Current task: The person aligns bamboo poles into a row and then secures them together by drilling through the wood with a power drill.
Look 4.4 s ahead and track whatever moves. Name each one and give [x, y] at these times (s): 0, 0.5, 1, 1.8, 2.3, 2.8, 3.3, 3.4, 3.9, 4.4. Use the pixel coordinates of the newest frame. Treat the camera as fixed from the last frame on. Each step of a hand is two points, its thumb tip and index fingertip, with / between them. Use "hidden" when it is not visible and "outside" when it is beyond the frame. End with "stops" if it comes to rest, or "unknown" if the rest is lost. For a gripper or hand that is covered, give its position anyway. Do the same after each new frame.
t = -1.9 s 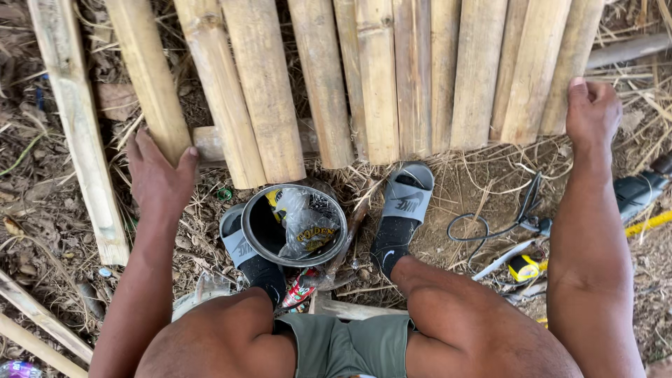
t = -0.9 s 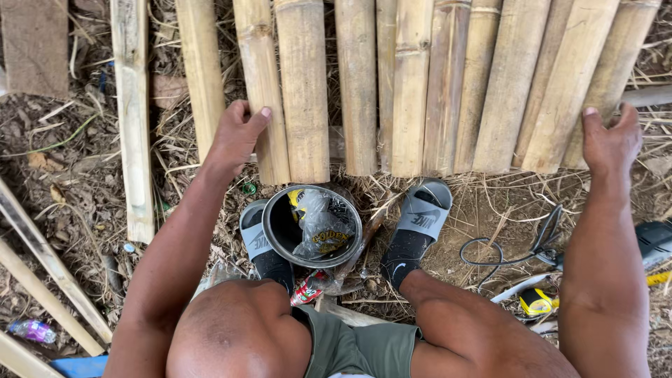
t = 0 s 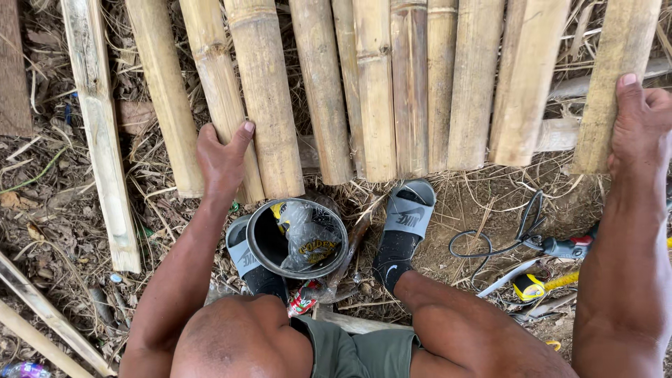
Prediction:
greenish-yellow bamboo slat: [167, 94] [167, 94] [167, 94] [167, 94] [167, 94] [191, 57] [183, 14] [186, 9] [189, 94] [194, 101]
yellow bamboo slat with a knot: [224, 97] [220, 91] [228, 83] [227, 74] [225, 66] [223, 62] [218, 19] [220, 4] [222, 52] [226, 80]
bunch of bamboo slats: [378, 90] [378, 90] [378, 90] [367, 87] [370, 80] [372, 74] [370, 26] [375, 11] [370, 51] [373, 68]
pale bamboo slat: [529, 84] [529, 84] [529, 84] [515, 94] [516, 86] [527, 75] [519, 36] [524, 29] [518, 70] [522, 87]
tan bamboo slat: [613, 84] [597, 85] [596, 87] [556, 91] [558, 85] [568, 69] [555, 40] [567, 32] [549, 80] [542, 122]
left hand: [252, 124]/[235, 132] [250, 121]/[230, 135] [258, 123]/[239, 130] [258, 126]/[234, 135] [248, 123]/[187, 84] outside outside outside outside [178, 33]/[149, 31]
right hand: [629, 81]/[623, 94] [609, 83]/[609, 107] [607, 85]/[603, 109] [550, 127]/[551, 146] [558, 126]/[567, 131] [599, 65]/[603, 74] [578, 4]/[582, 32] outside/[594, 17] [588, 23]/[597, 27] [544, 65]/[547, 69]

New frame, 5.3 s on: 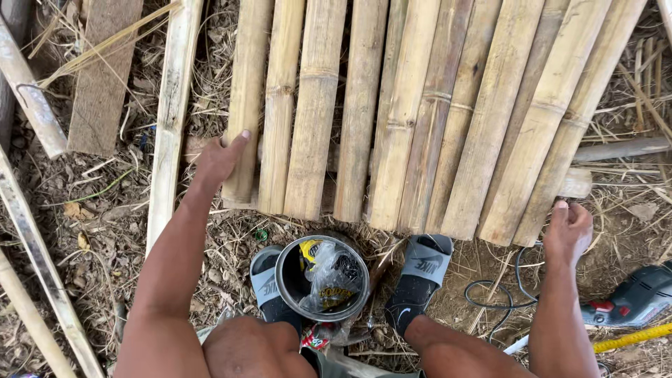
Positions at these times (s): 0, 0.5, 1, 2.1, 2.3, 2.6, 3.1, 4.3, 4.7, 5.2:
greenish-yellow bamboo slat: [246, 100] [221, 169] [212, 178] [218, 173] [213, 171] [214, 169] [220, 167] [279, 115] stops
yellow bamboo slat with a knot: [279, 105] [279, 105] [279, 105] [276, 168] [279, 168] [281, 168] [286, 163] [380, 151] stops
bunch of bamboo slats: [404, 113] [404, 113] [404, 113] [390, 167] [394, 165] [394, 163] [412, 161] [431, 159] [431, 159] [443, 158]
pale bamboo slat: [544, 122] [544, 122] [544, 122] [517, 166] [513, 162] [502, 164] [525, 161] [523, 203] [523, 203] [521, 213]
tan bamboo slat: [575, 122] [575, 122] [575, 122] [575, 122] [575, 122] [575, 122] [575, 122] [575, 122] [575, 122] [552, 229]
weathered bamboo crosspiece: [332, 160] [332, 160] [332, 160] [350, 179] [352, 177] [349, 173] [354, 163] [592, 204] [599, 208] [603, 214]
left hand: [246, 136]/[231, 153] [228, 138]/[218, 144] [225, 140]/[217, 138] [230, 136]/[218, 137] [224, 139]/[215, 132] [225, 137]/[218, 131] [232, 139]/[219, 143] [350, 259]/[339, 257] [419, 252]/[426, 255] [404, 217]/[425, 213]
right hand: [562, 204]/[572, 208] [399, 298]/[402, 286] [366, 226]/[366, 237] [357, 190]/[353, 182] [354, 184]/[351, 176] [350, 182]/[348, 173] [353, 206]/[357, 202] [596, 202]/[591, 205] [600, 201]/[595, 201] [608, 204]/[603, 202]

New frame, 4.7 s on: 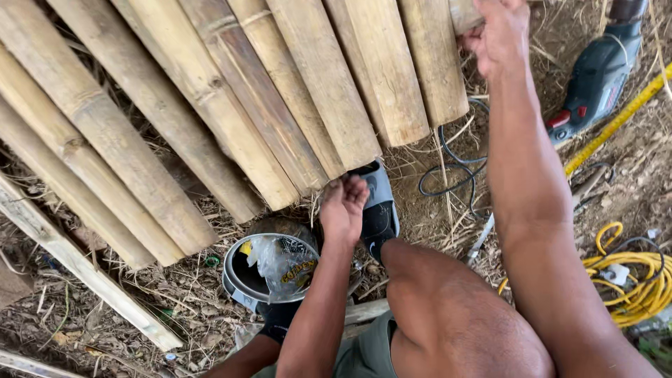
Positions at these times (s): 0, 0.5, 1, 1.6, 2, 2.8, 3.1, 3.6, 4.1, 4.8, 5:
greenish-yellow bamboo slat: [71, 194] [71, 194] [71, 194] [71, 194] [71, 194] [71, 194] [71, 194] [71, 194] outside outside [4, 163]
bunch of bamboo slats: [223, 105] [226, 99] [219, 110] [229, 115] [229, 115] [223, 119] [229, 108] stops
pale bamboo slat: [391, 71] [394, 80] [392, 90] [373, 57] stops
tan bamboo slat: [436, 61] [442, 70] [438, 80] [417, 46] stops
weathered bamboo crosspiece: [465, 15] [470, 24] [465, 38] [451, 5] [436, 9] [450, 31] [453, 24] [453, 34] [453, 34] [478, 20] [467, 15]
left hand: [339, 182]/[349, 179] [305, 158]/[325, 138] [308, 159]/[325, 142] [344, 176]/[358, 178] [285, 186]/[298, 189] [320, 153]/[338, 144] [333, 156]/[352, 159] [36, 190]/[40, 188] [75, 196]/[60, 189] [71, 204]/[82, 203] [71, 205]/[67, 206]

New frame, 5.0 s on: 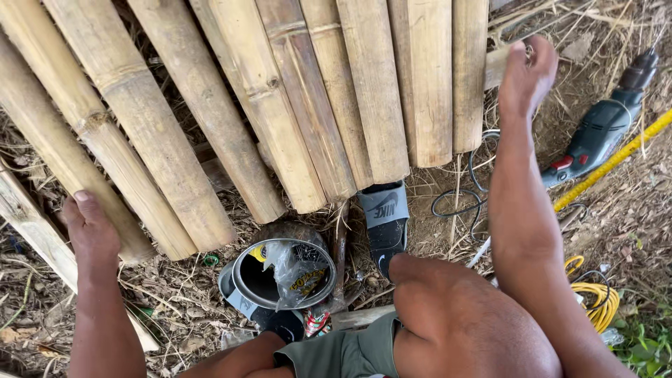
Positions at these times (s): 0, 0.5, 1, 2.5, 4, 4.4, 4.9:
greenish-yellow bamboo slat: [63, 147] [50, 147] [49, 150] [68, 164] [75, 164] [75, 166] [70, 161]
tan bamboo slat: [469, 76] [461, 71] [456, 78] [454, 81] stops
weathered bamboo crosspiece: [498, 65] [488, 82] [478, 98] [478, 98] [478, 98] [279, 177] [275, 181]
left hand: [79, 194]/[67, 195] [73, 190]/[62, 192] [67, 191]/[54, 197] [85, 214]/[82, 219] [110, 192]/[94, 196] [109, 194]/[95, 197] [110, 194]/[85, 195]
right hand: [518, 43]/[532, 36] [459, 10]/outside [466, 30]/[472, 49] [488, 8]/[473, 15] [478, 50]/[472, 52] [503, 92]/[507, 100] [498, 111]/[505, 99]

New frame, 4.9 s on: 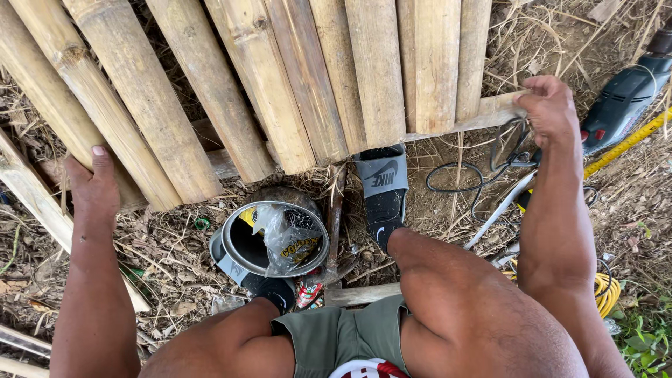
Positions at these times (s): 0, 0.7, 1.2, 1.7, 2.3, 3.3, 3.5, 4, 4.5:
greenish-yellow bamboo slat: [58, 110] [38, 92] [50, 96] [72, 132] [85, 139] [60, 136] [86, 139] [83, 134] [99, 139]
yellow bamboo slat with a knot: [100, 105] [100, 105] [100, 105] [100, 105] [100, 105] [100, 105] [100, 105] [100, 105] [117, 125]
weathered bamboo crosspiece: [273, 153] [213, 162] [496, 76] [514, 49] [510, 44] [526, 24] stops
left hand: [99, 148]/[75, 149] [91, 151]/[92, 151] [100, 149]/[79, 152] [75, 157]/[113, 168] [89, 159]/[100, 164] [129, 194]/[97, 188] [154, 194]/[109, 186] [154, 191]/[108, 183] [140, 198]/[129, 181]
right hand: [515, 95]/[524, 83] [525, 75]/[537, 55] [516, 62]/[522, 43] [533, 27]/[548, 19] [529, 12]/[519, 15] outside [326, 81]/outside [158, 206]/[126, 159] [173, 203]/[151, 155]

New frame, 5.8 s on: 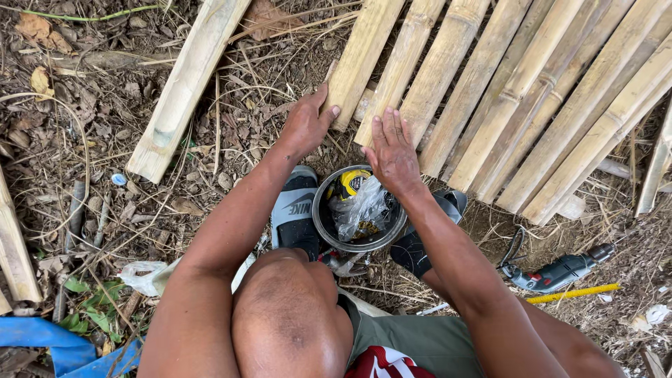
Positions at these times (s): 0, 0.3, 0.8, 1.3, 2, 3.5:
greenish-yellow bamboo slat: [360, 61] [363, 60] [361, 60] outside stops
yellow bamboo slat with a knot: [397, 71] [393, 68] [406, 84] stops
pale bamboo slat: [607, 131] [607, 131] [607, 131] [607, 131] [607, 131] [631, 227]
left hand: [336, 110]/[322, 81] [338, 111]/[324, 84] [344, 111]/[334, 88] [344, 111]/[322, 69] [449, 187]/[445, 137] [442, 184]/[429, 138]
right hand: [362, 150]/[377, 116] [357, 147]/[364, 119] [376, 153]/[384, 119] unknown

